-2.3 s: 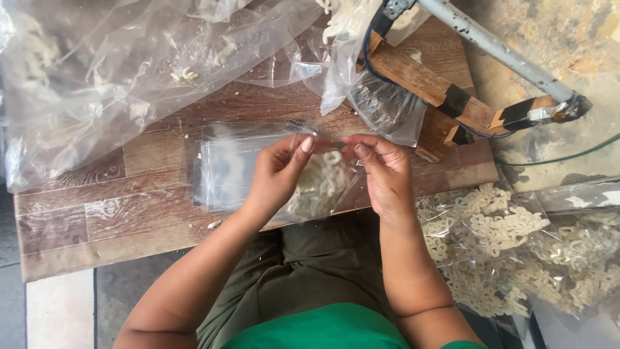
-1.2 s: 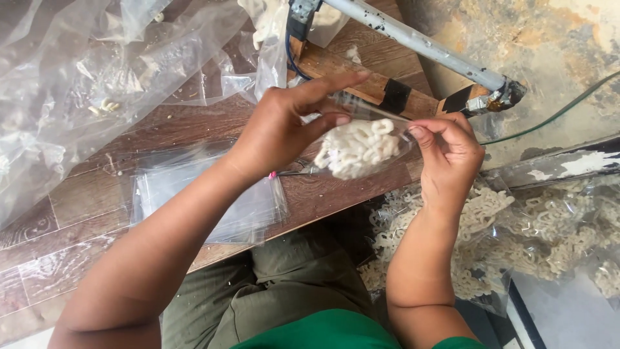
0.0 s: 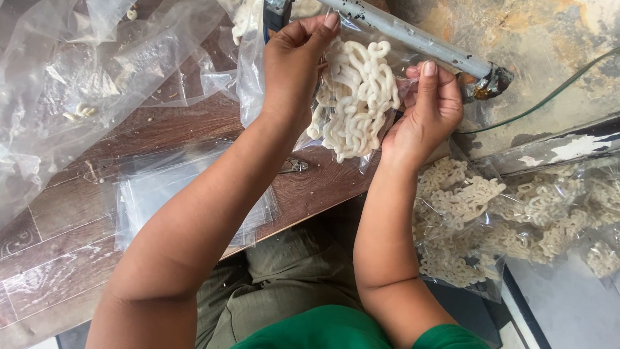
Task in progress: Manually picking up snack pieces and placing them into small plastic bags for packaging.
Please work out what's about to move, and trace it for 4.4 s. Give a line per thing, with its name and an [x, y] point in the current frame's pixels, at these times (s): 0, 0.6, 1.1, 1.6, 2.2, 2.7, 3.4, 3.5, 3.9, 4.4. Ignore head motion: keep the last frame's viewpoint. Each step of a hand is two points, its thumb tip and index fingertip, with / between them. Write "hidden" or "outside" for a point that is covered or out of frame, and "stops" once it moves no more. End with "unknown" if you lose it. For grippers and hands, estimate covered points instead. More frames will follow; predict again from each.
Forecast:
filled clear bag of white crackers: [355, 95] [236, 191] [135, 229] [183, 249] [375, 202] [488, 202] [465, 207] stops
small clear plastic bag: hidden hidden hidden hidden hidden hidden [196, 200] [196, 200] [206, 215] [196, 209]
metal tongs with pink band: [294, 167] [294, 167] [294, 167] [294, 167] [294, 167] [294, 167] [294, 167] [261, 160] [245, 153] [245, 153]
left hand: [332, 22]/[337, 24] [230, 154]/[232, 150] [94, 202]/[104, 203] [224, 229]/[211, 212] [297, 245]/[287, 196] [326, 244]/[328, 212] [205, 215]/[205, 200] [196, 208]/[197, 200] [186, 225]/[184, 206] [126, 219]/[149, 250]
right hand: [431, 69]/[428, 70] [321, 123]/[308, 137] [276, 155]/[272, 167] [245, 250]/[243, 202] [389, 216]/[397, 202] [426, 205]/[442, 189] [267, 190]/[263, 158] [262, 171]/[252, 150] [217, 196]/[216, 192] [230, 184]/[232, 187]

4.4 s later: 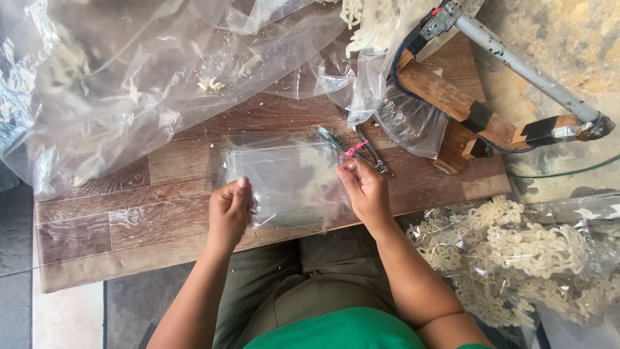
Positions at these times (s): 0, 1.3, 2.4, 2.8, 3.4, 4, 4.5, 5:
small clear plastic bag: [294, 186] [264, 182] [260, 177] [262, 182] [254, 172] [241, 170] [241, 175] [240, 175]
metal tongs with pink band: [355, 147] [348, 155] [333, 60] [334, 101] [331, 204] [334, 110] [329, 82] [324, 50]
white curly cracker: hidden hidden [295, 11] [287, 45] [280, 180] [219, 163] stops
left hand: [244, 178]/[252, 211] [223, 177]/[225, 167] [227, 189]/[229, 176] [222, 188]/[224, 177] [245, 175]/[249, 154] [235, 171]/[237, 151] [240, 182]/[242, 162] [240, 182]/[240, 162]
right hand: [339, 170]/[337, 173] [345, 170]/[360, 140] [340, 77]/[348, 55] [338, 115]/[343, 96] [347, 219]/[338, 201] [342, 121]/[345, 94] [348, 49]/[374, 50] [341, 66]/[339, 34]

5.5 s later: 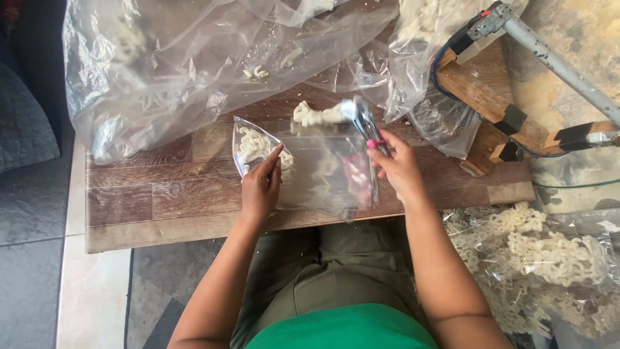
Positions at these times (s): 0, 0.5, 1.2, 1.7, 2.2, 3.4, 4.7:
small clear plastic bag: [276, 160] [283, 157] [262, 142] [277, 144] [295, 144] [350, 204] [402, 177]
metal tongs with pink band: [369, 134] [381, 162] [360, 205] [343, 207] [350, 195] [379, 136] [379, 136]
white curly cracker: [261, 150] [272, 148] [267, 142] [274, 132] [283, 123] hidden hidden
white curly cracker: [320, 114] [327, 132] [309, 186] [291, 166] [303, 151] hidden hidden
left hand: [278, 164]/[281, 144] [278, 156]/[282, 138] [291, 169]/[298, 148] [309, 179]/[322, 161] [321, 212]/[318, 172] [364, 208]/[355, 168] [402, 170]/[407, 160]
right hand: [367, 151]/[376, 131] [392, 175]/[388, 149] [369, 218]/[360, 198] [352, 221]/[345, 201] [360, 209]/[353, 198] [375, 192]/[367, 170] [433, 169]/[429, 165]

